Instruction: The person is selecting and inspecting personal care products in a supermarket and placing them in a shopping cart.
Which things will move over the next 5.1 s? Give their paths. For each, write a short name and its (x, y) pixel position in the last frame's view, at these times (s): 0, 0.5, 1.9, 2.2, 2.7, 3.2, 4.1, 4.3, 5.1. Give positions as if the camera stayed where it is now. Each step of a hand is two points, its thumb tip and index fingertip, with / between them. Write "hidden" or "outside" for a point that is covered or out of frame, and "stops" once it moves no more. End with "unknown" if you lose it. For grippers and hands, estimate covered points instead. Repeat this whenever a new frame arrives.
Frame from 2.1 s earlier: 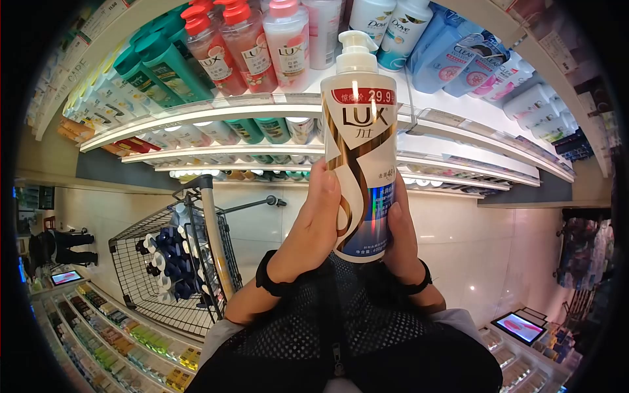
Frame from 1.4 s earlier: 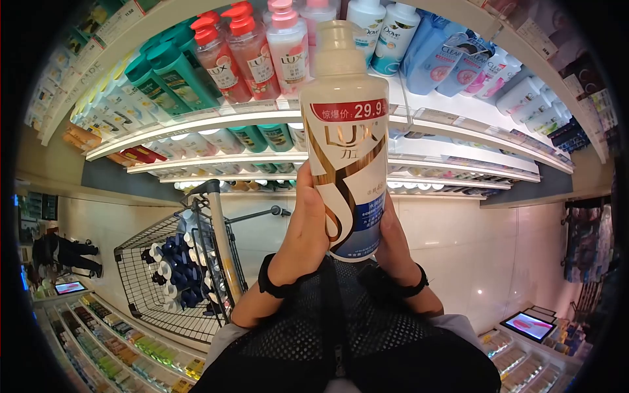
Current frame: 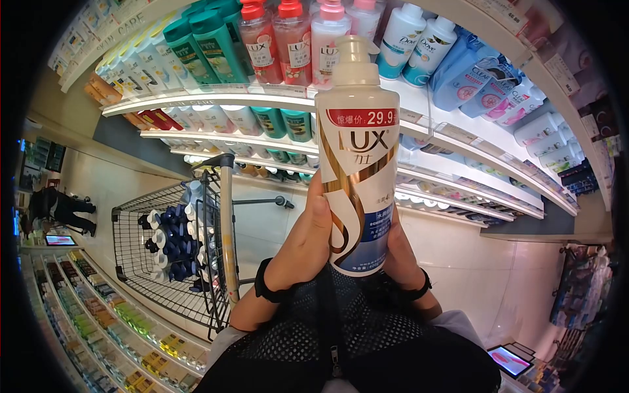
white LUX pump bottle with blue and gold label: (358, 167) (358, 163) (394, 185) (391, 197) (364, 245) (355, 273) (358, 275) (365, 266) (342, 260)
right hand: (396, 222)/(373, 182) (396, 213)/(371, 178) (430, 225)/(403, 194) (434, 236)/(394, 222) (392, 296)/(389, 236) (381, 323)/(383, 264) (393, 319)/(384, 265) (392, 315)/(391, 264) (359, 339)/(382, 263)

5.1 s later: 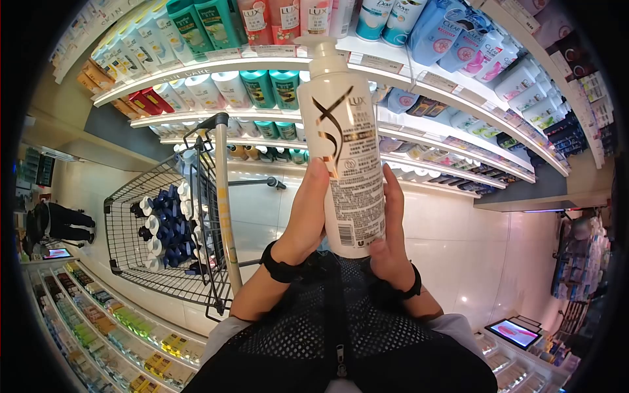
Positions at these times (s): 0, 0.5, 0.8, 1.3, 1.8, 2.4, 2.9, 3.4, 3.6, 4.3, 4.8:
white LUX pump bottle with blue and gold label: (345, 157) (359, 149) (366, 145) (378, 143) (384, 141) (377, 138) (379, 133) (385, 134) (385, 135) (376, 133) (370, 124)
left hand: (315, 157)/(345, 149) (314, 147)/(357, 142) (322, 145)/(364, 141) (333, 141)/(374, 137) (340, 140)/(381, 139) (335, 138)/(365, 130) (341, 133)/(364, 122) (349, 134)/(367, 124) (350, 134)/(368, 124) (345, 125)/(373, 124) (335, 115)/(370, 116)
right hand: (378, 237)/(385, 165) (400, 206)/(382, 163) (407, 202)/(388, 160) (413, 202)/(398, 159) unknown

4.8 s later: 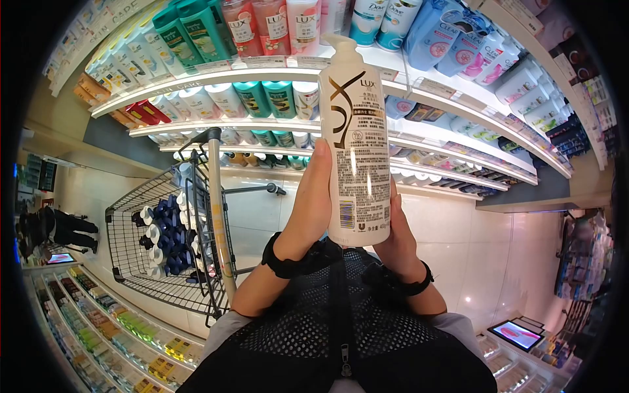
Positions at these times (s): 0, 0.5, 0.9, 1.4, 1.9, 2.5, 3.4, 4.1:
white LUX pump bottle with blue and gold label: (355, 147) (350, 144) (345, 145) (327, 136) (323, 123) (342, 101) (390, 92) (341, 91)
left hand: (316, 141)/(355, 138) (309, 136)/(350, 136) (310, 139)/(349, 137) (294, 134)/(325, 130) (289, 126)/(320, 119) (308, 96)/(341, 98) (359, 87)/(383, 87) (313, 86)/(340, 84)

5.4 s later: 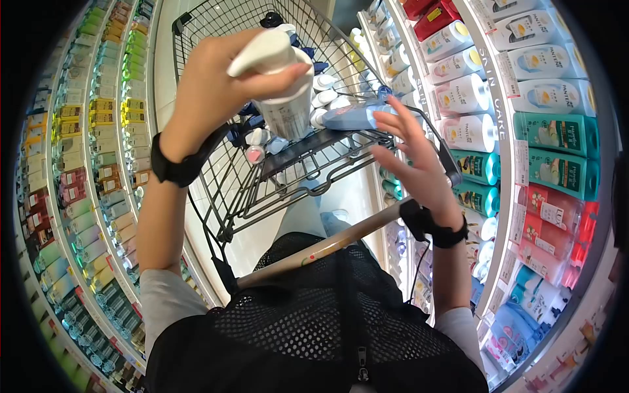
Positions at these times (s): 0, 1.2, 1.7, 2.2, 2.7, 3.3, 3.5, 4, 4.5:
white LUX pump bottle with blue and gold label: (283, 90) (326, 137) (474, 291) hidden hidden hidden hidden hidden hidden
white LUX pump bottle with blue and gold label: hidden hidden (482, 274) (467, 268) (467, 296) (488, 337) (488, 340) (491, 340) (494, 351)
left hand: (303, 71)/(289, 54) (316, 144)/(323, 119) (448, 344)/(453, 338) (430, 313)/(430, 308) (429, 310)/(430, 304) (465, 361)/(483, 324) (469, 359)/(482, 327) (485, 349)/(490, 325) (494, 368)/(510, 342)
right hand: (376, 152)/(393, 99) (457, 217)/(457, 204) (460, 296)/(463, 289) (475, 271)/(479, 268) (458, 298)/(478, 301) (500, 361)/(504, 331) (475, 365)/(486, 342) (475, 369)/(484, 342) (475, 367)/(488, 352)

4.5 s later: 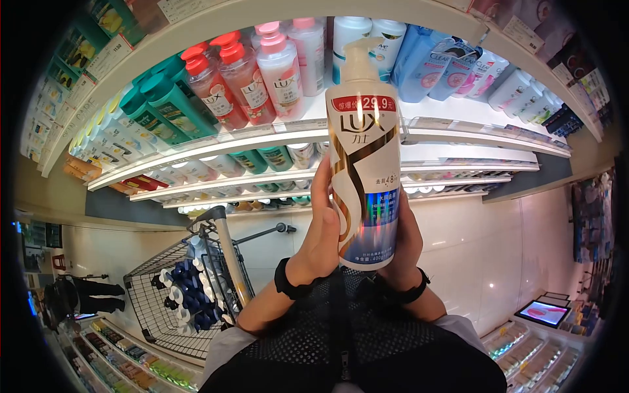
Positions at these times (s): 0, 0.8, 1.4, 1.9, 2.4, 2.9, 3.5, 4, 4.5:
white LUX pump bottle with blue and gold label: (365, 167) (357, 154) (363, 150) (353, 151) (357, 150) (349, 154) (305, 174) (347, 169) (348, 176)
left hand: (330, 211)/(328, 153) (335, 211)/(321, 159) (334, 210)/(324, 155) (324, 213)/(314, 156) (329, 206)/(321, 149) (327, 206)/(314, 160) (295, 201)/(309, 176) (308, 201)/(311, 164) (306, 216)/(308, 175)
right hand: (409, 191)/(379, 170) (399, 178)/(374, 154) (403, 180)/(385, 153) (399, 182)/(382, 149) (403, 173)/(378, 149) (395, 176)/(373, 149) (364, 220)/(350, 180) (394, 210)/(380, 170) (386, 225)/(380, 178)

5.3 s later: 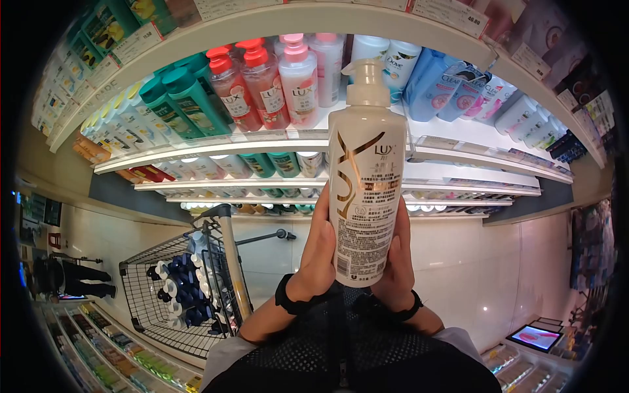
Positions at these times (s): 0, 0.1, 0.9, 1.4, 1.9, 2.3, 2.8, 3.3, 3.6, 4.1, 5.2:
white LUX pump bottle with blue and gold label: (365, 185) (363, 183) (355, 172) (364, 157) (384, 151) (415, 158) (403, 200) (360, 273) (333, 282) (295, 233) (129, 306)
left hand: (324, 220)/(331, 180) (323, 216)/(330, 179) (317, 201)/(325, 166) (326, 177)/(337, 146) (346, 163)/(366, 139) (384, 171)/(399, 152) (388, 233)/(370, 189) (330, 308)/(324, 264) (306, 315)/(303, 271) (271, 267)/(267, 234) (123, 300)/(118, 303)
right hand: (398, 233)/(394, 190) (397, 233)/(393, 186) (398, 215)/(386, 172) (412, 196)/(396, 157) (430, 181)/(409, 147) unknown

